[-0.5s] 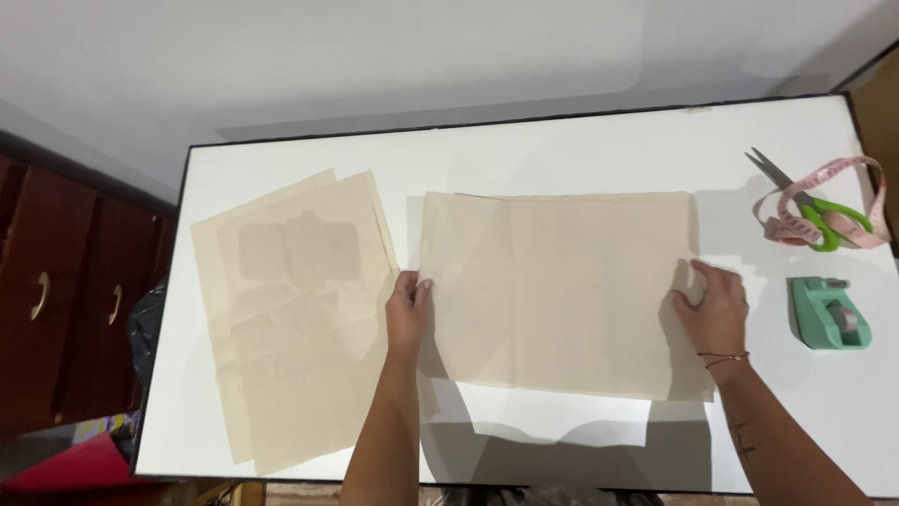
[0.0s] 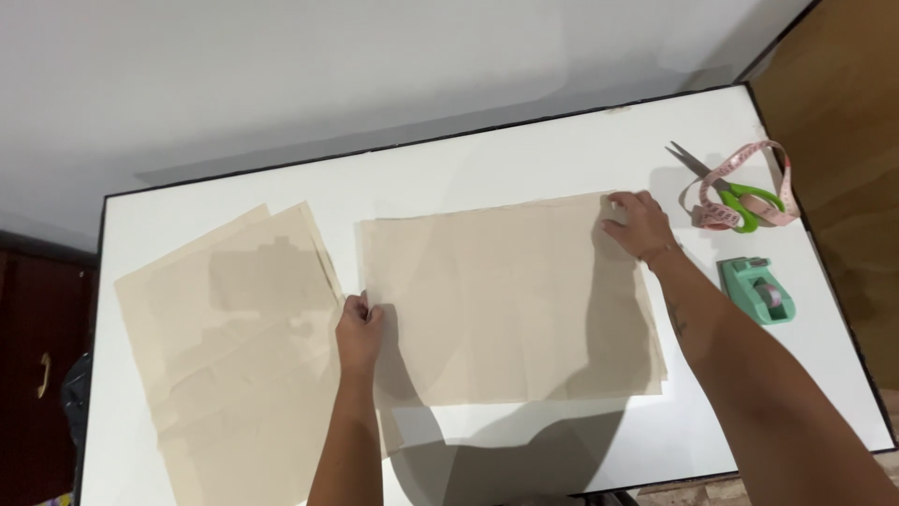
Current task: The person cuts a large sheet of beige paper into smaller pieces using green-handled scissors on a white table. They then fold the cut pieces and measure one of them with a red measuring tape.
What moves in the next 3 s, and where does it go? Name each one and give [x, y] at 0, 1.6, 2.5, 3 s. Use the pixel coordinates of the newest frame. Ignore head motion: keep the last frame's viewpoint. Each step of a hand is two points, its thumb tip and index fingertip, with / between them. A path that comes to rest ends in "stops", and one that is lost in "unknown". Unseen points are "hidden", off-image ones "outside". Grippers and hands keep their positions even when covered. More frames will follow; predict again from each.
left hand: [376, 309]/[369, 309] [463, 321]/[444, 285] [465, 280]/[456, 246] [385, 408]/[374, 374]
right hand: [603, 225]/[610, 200] [542, 243]/[522, 228] [528, 262]/[523, 230] [589, 265]/[597, 223]

